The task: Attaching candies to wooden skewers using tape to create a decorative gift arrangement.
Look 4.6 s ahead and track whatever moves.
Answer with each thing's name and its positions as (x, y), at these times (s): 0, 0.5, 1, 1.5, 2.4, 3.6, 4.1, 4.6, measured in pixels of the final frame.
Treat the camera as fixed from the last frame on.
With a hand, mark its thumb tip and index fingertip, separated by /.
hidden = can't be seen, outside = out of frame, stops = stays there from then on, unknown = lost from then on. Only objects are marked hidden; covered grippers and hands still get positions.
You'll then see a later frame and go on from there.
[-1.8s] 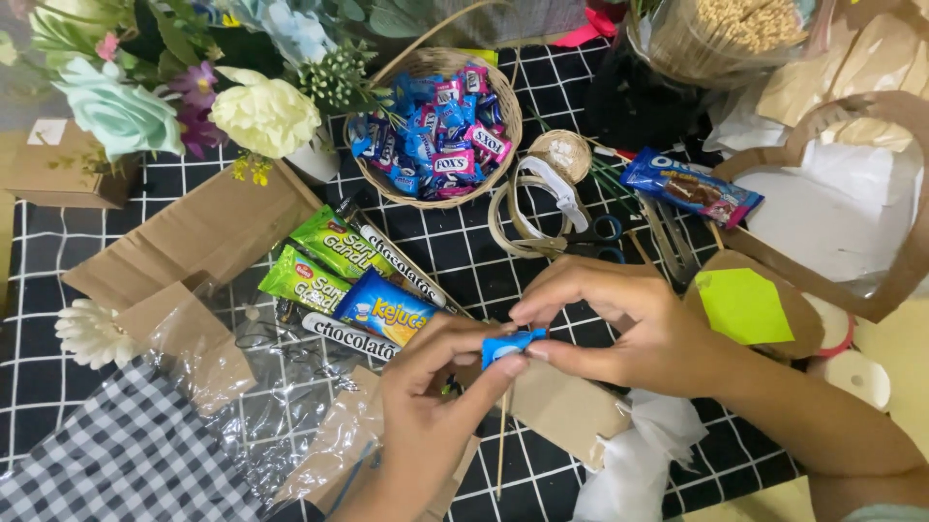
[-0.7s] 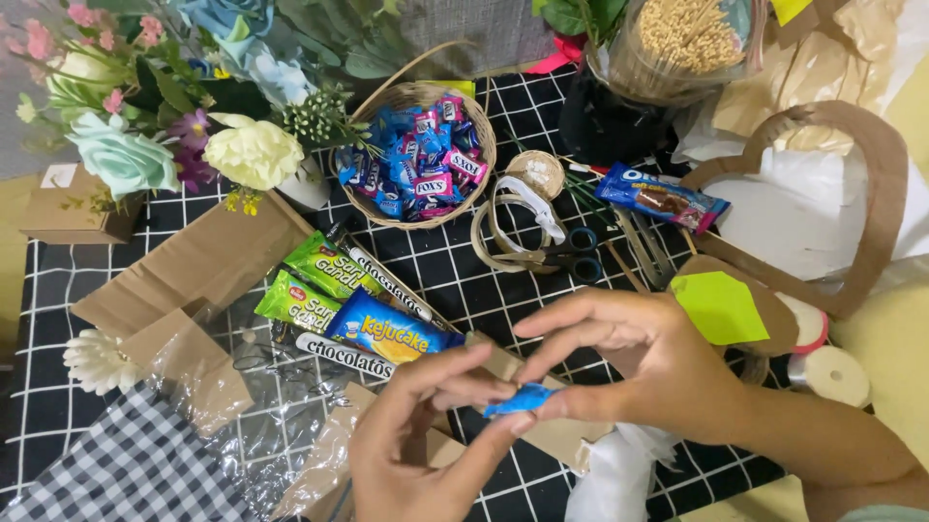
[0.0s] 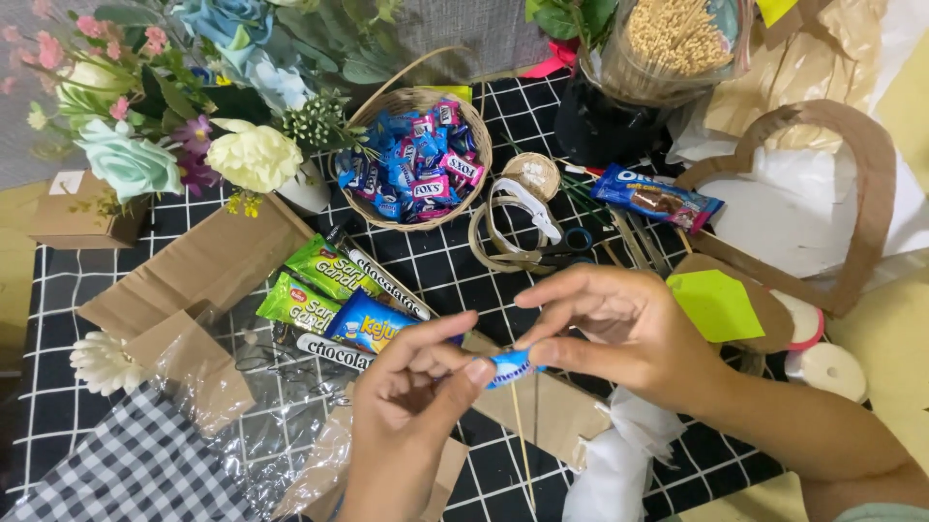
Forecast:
wooden skewer with blue Mentos candies: (511, 373) (462, 321) (408, 320) (406, 309) (412, 314) (415, 330) (420, 335) (427, 335)
blue Mentos candy: hidden hidden hidden hidden (429, 165) (483, 313) (465, 312) (458, 340)
left hand: (489, 367)/(476, 319) (471, 344)/(473, 325) (424, 339)/(363, 276) (428, 339)/(426, 300) (453, 349)/(364, 275) (460, 361)/(382, 282) (463, 361)/(449, 324) (466, 361)/(475, 327)
right hand: (538, 359)/(518, 304) (474, 328)/(453, 289) (436, 167)/(427, 135) (456, 132)/(425, 138) (435, 180)/(416, 155) (486, 333)/(496, 310) (476, 363)/(472, 327) (479, 355)/(461, 335)

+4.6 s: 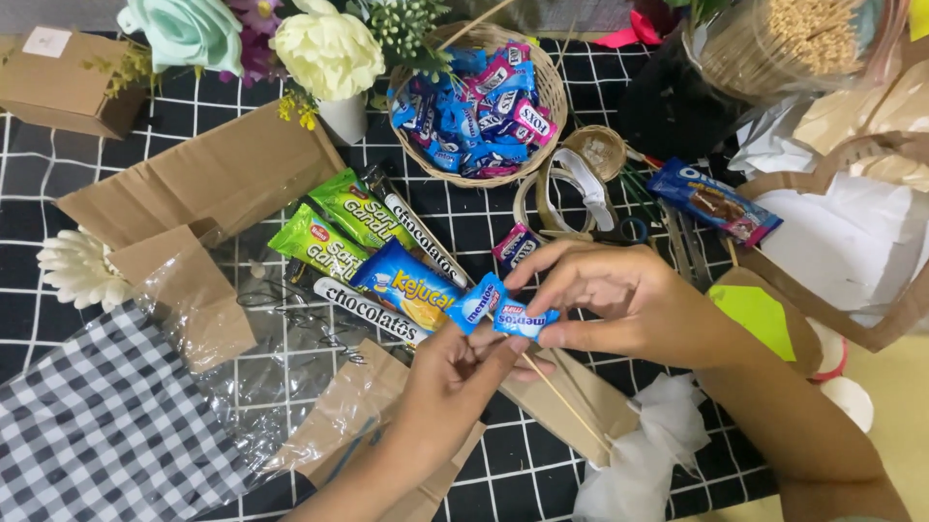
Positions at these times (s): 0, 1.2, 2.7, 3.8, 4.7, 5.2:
wooden skewer with blue Mentos candies: (478, 307) (464, 279) (493, 301) (492, 303) (505, 298) (495, 290)
blue Mentos candy: (524, 320) (566, 248) (504, 324) (504, 322) (521, 314) (506, 312)
left hand: (519, 343)/(531, 308) (497, 321)/(456, 333) (526, 348)/(528, 301) (525, 351)/(519, 299) (498, 329)/(500, 300) (483, 312)/(491, 317)
right hand: (546, 340)/(529, 316) (567, 267)/(561, 226) (524, 318)/(515, 301) (520, 322)/(516, 274) (515, 343)/(514, 308) (517, 297)/(513, 304)

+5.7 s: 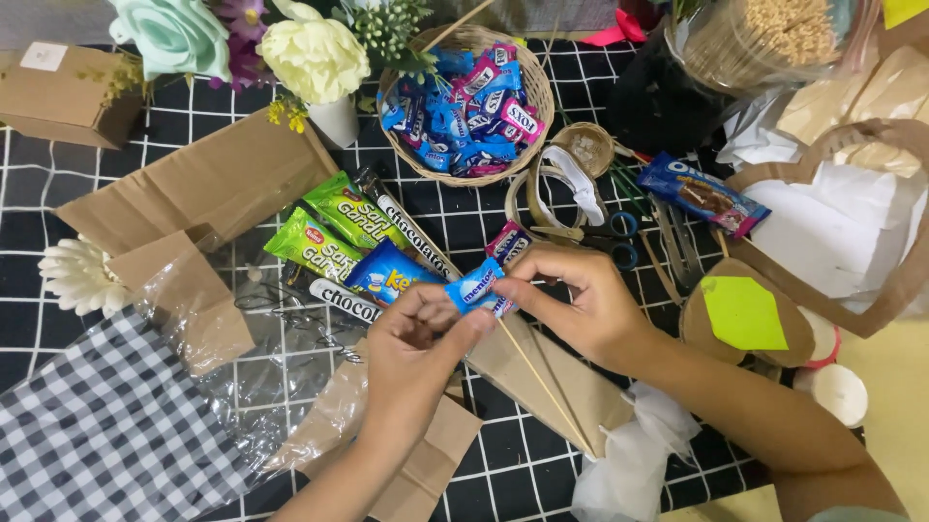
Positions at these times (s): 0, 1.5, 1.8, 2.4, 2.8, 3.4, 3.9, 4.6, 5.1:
wooden skewer with blue Mentos candies: (478, 289) (456, 282) (455, 281) (454, 272) (452, 272) (460, 276) (473, 285) stops
blue Mentos candy: (493, 304) (464, 293) (462, 292) (460, 283) (460, 285) (468, 288) (481, 300) stops
blue Mentos candy: hidden hidden hidden hidden hidden hidden hidden (561, 132) (557, 223)
left hand: (486, 316)/(474, 307) (474, 312)/(451, 277) (474, 311)/(451, 276) (467, 309)/(428, 231) (487, 318)/(475, 264) (494, 326)/(478, 262) (503, 336)/(494, 274) (500, 332)/(486, 266) (504, 335)/(481, 258)
right hand: (498, 289)/(499, 304) (490, 102)/(502, 81) (472, 110)/(489, 88) (411, 128)/(382, 104) (405, 112)/(394, 95) (466, 123)/(461, 99) (475, 145)/(470, 140) (544, 142)/(492, 108) (556, 270)/(554, 232)

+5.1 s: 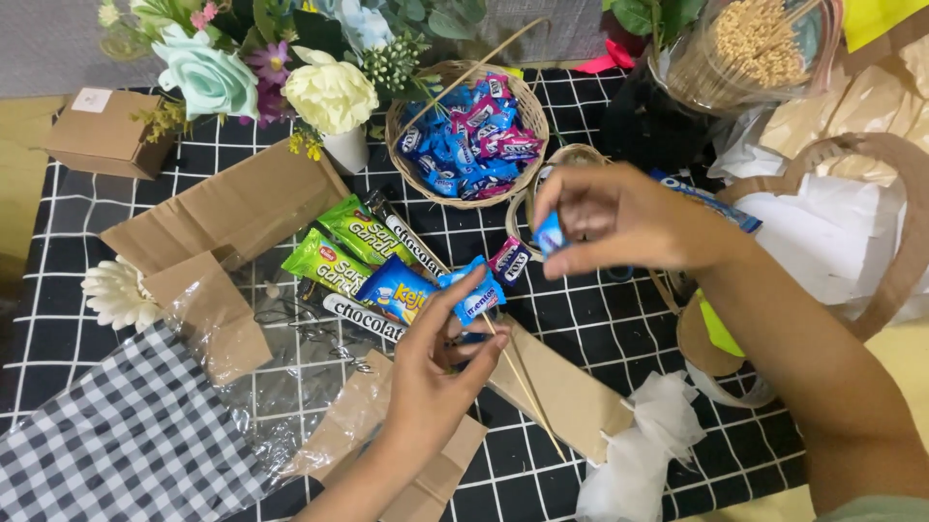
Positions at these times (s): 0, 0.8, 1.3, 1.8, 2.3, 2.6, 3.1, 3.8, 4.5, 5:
wooden skewer with blue Mentos candies: (473, 291) (483, 295) (479, 299) (482, 300) (470, 294) (457, 294) (439, 298) (438, 298) (429, 273) (435, 296)
blue Mentos candy: (480, 303) (489, 305) (480, 301) (483, 302) (473, 298) (457, 294) (439, 298) (439, 298) (431, 273) (435, 294)
blue Mentos candy: (549, 235) (505, 347) (493, 322) (494, 322) (483, 315) (472, 311) (461, 308) (463, 305) (456, 279) (459, 300)
blue Mentos candy: hidden hidden hidden hidden hidden hidden hidden (499, 170) (502, 174) (491, 305)
left hand: (503, 341)/(480, 269) (512, 347)/(456, 266) (503, 342)/(446, 266) (506, 343)/(448, 267) (481, 321)/(426, 255) (465, 313)/(413, 254) (465, 308)/(426, 249) (472, 314)/(458, 296) (467, 293)/(456, 252) (443, 303)/(450, 269)
right hand: (549, 278)/(546, 243) (525, 335)/(490, 318) (512, 319)/(505, 301) (506, 316)/(507, 301) (500, 315)/(504, 287) (492, 350)/(501, 311) (501, 352)/(501, 310) (499, 183)/(498, 162) (521, 172)/(506, 134) (513, 322)/(515, 305)

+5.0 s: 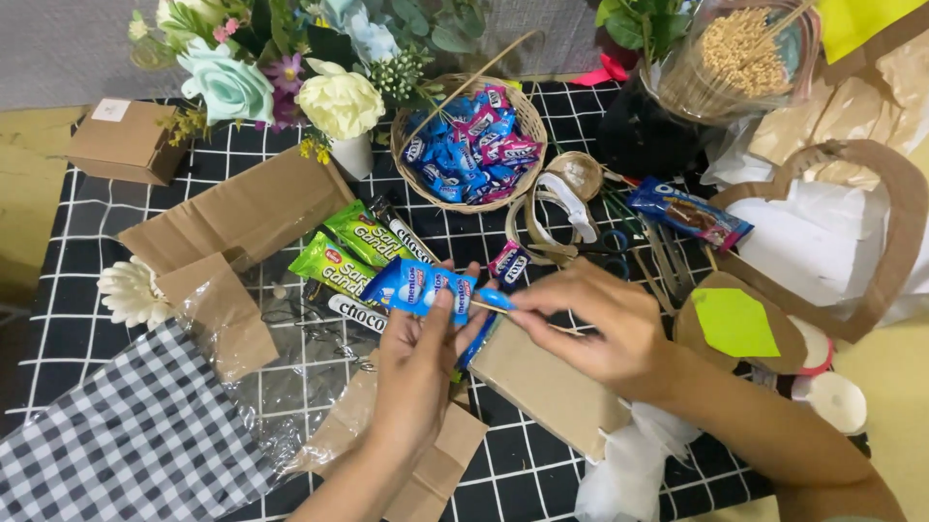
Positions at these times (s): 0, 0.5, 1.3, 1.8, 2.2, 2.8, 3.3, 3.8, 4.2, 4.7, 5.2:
wooden skewer with blue Mentos candies: (438, 293) (460, 301) (443, 311) (444, 316) (444, 315) (453, 317) (454, 309) (462, 320) (459, 326) (445, 309) (442, 308)
blue Mentos candy: (438, 291) (461, 301) (443, 311) (444, 315) (445, 313) (444, 317) (444, 308) (454, 318) (451, 324) (435, 306) (432, 305)
blue Mentos candy: (462, 297) (483, 310) (467, 307) (467, 311) (467, 310) (467, 313) (466, 304) (477, 322) (475, 326) (458, 311) (456, 310)
blue Mentos candy: (492, 300) (495, 328) (498, 305) (491, 311) (530, 277) (488, 315) (487, 302) (497, 321) (495, 327) (480, 311) (476, 309)
left hand: (446, 299)/(452, 268) (469, 307)/(489, 289) (466, 317)/(483, 293) (463, 319)/(484, 304) (467, 318)/(492, 297) (468, 324)/(462, 371) (457, 315)/(462, 382) (494, 337)/(494, 318) (491, 328)/(505, 318) (479, 321)/(480, 297) (476, 319)/(476, 303)
right hand: (513, 317)/(515, 299) (519, 352)/(514, 331) (505, 348)/(506, 339) (515, 370)/(503, 349) (541, 310)/(541, 325) (484, 365)/(485, 355) (488, 360)/(475, 346) (513, 317)/(504, 296) (539, 283)/(527, 268) (475, 143)/(457, 140) (479, 171)/(462, 162)

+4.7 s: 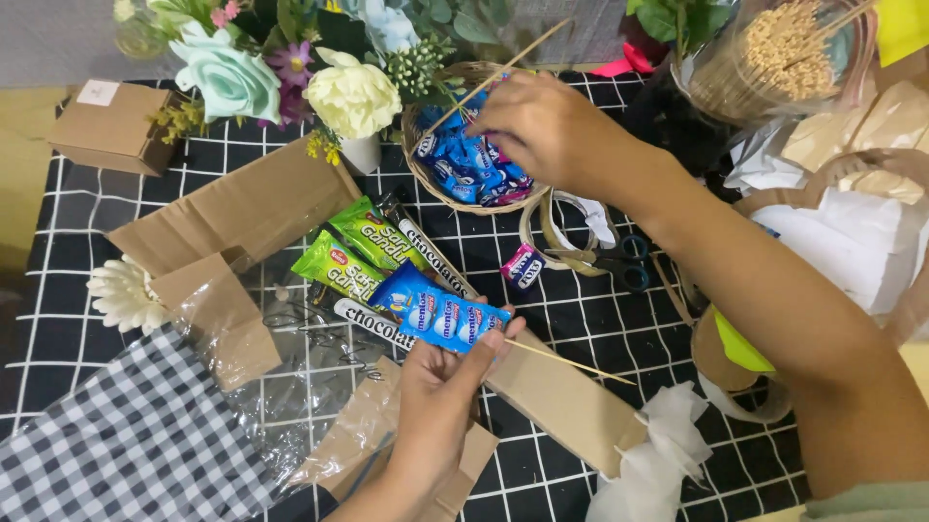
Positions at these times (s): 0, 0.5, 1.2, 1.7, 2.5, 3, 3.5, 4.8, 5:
wooden skewer with blue Mentos candies: (459, 322) (456, 321) (455, 319) (453, 321) (454, 323) (452, 319) (498, 349) (486, 349) (459, 332)
blue Mentos candy: (449, 319) (446, 317) (446, 316) (444, 318) (445, 320) (443, 315) (489, 345) (474, 344) (447, 327)
blue Mentos candy: (473, 325) (471, 323) (469, 323) (468, 323) (469, 327) (467, 322) (513, 359) (502, 356) (476, 339)
blue Mentos candy: (496, 325) (493, 323) (491, 322) (490, 322) (492, 326) (493, 326) (539, 366) (528, 365) (506, 346)
blue Mentos candy: hidden hidden hidden hidden hidden (531, 180) (569, 311) (550, 239) (551, 154)
pink Fox's candy: hidden hidden hidden hidden hidden (498, 184) (531, 314) (506, 268) (493, 172)
left hand: (496, 337)/(495, 309) (493, 335)/(492, 315) (492, 333)/(495, 318) (490, 332)/(495, 319) (492, 335)/(497, 338) (491, 340)/(483, 290) (532, 378)/(550, 346) (522, 383)/(524, 302) (502, 363)/(497, 284)
right hand: (493, 141)/(473, 138) (495, 170)/(476, 160) (490, 195)/(500, 185) (498, 184)/(503, 190) (506, 173)/(489, 182) (532, 183)/(510, 161) (568, 327)/(550, 307) (530, 262)/(532, 258) (516, 183)/(525, 175)

